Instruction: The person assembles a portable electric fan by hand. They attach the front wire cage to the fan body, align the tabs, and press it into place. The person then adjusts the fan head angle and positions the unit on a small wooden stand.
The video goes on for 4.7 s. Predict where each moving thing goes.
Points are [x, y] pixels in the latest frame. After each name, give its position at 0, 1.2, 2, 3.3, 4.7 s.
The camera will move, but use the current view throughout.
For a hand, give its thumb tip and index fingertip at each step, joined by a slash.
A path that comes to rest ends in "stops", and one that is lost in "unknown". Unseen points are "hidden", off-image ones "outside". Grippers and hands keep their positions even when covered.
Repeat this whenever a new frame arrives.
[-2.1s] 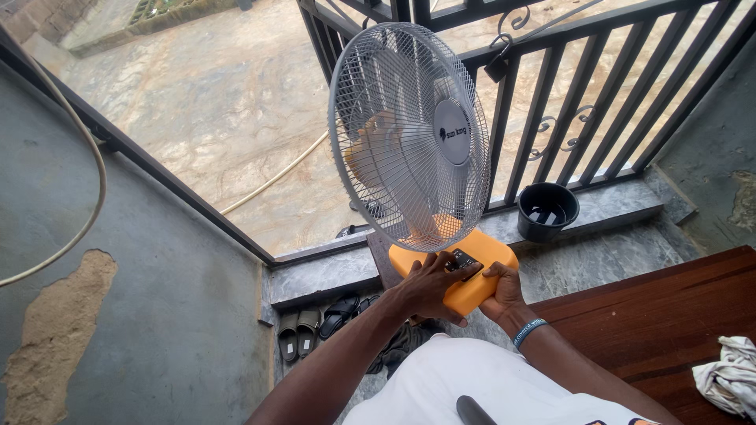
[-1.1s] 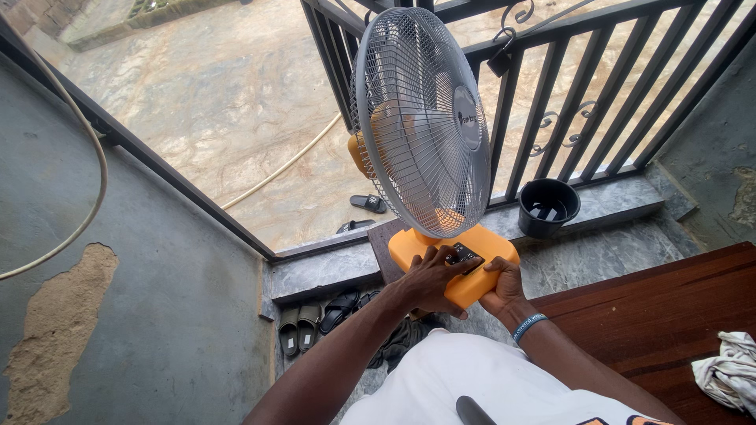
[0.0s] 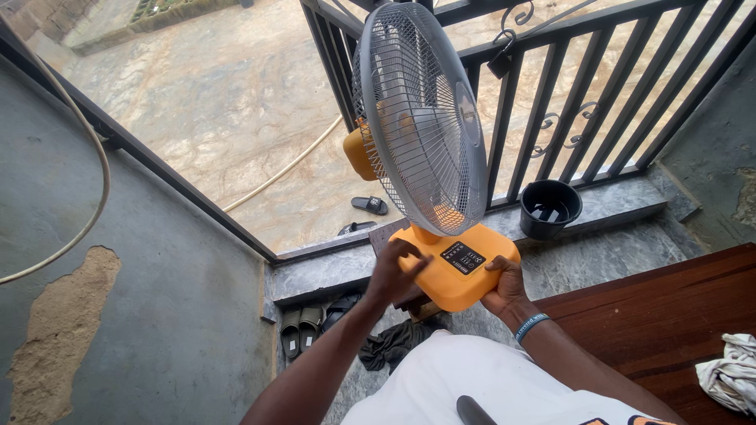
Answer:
orange and white electric fan: [428, 153] [457, 161] [452, 176] [514, 225] [442, 208]
left hand: [430, 263]/[418, 255] [401, 111]/[404, 119] [395, 90]/[414, 105] [502, 145]/[512, 177] [418, 137]/[429, 162]
right hand: [486, 266]/[479, 243] [511, 273]/[504, 246] [510, 258]/[503, 248] [545, 292]/[541, 303] [472, 265]/[480, 276]

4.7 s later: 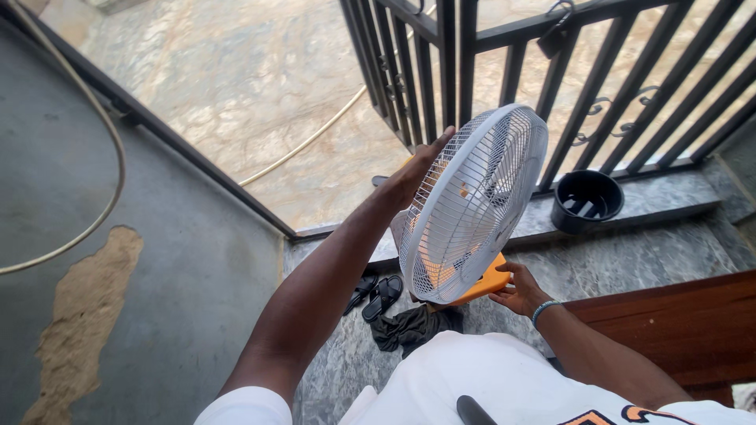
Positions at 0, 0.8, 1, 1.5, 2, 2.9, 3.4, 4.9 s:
orange and white electric fan: [470, 207] [445, 239] [426, 246] [368, 260] [388, 260] [449, 238] [449, 238] [448, 230]
left hand: [450, 134]/[460, 157] [411, 176]/[426, 195] [402, 180]/[404, 198] [332, 209]/[326, 220] [357, 205]/[350, 212] [445, 172]/[434, 184] [447, 176]/[435, 186] [448, 174]/[444, 183]
right hand: [498, 267]/[506, 277] [491, 300]/[493, 302] [505, 329]/[502, 335] [509, 331]/[505, 330] [487, 325]/[483, 316] [606, 354]/[608, 342] [610, 361]/[615, 350] unknown

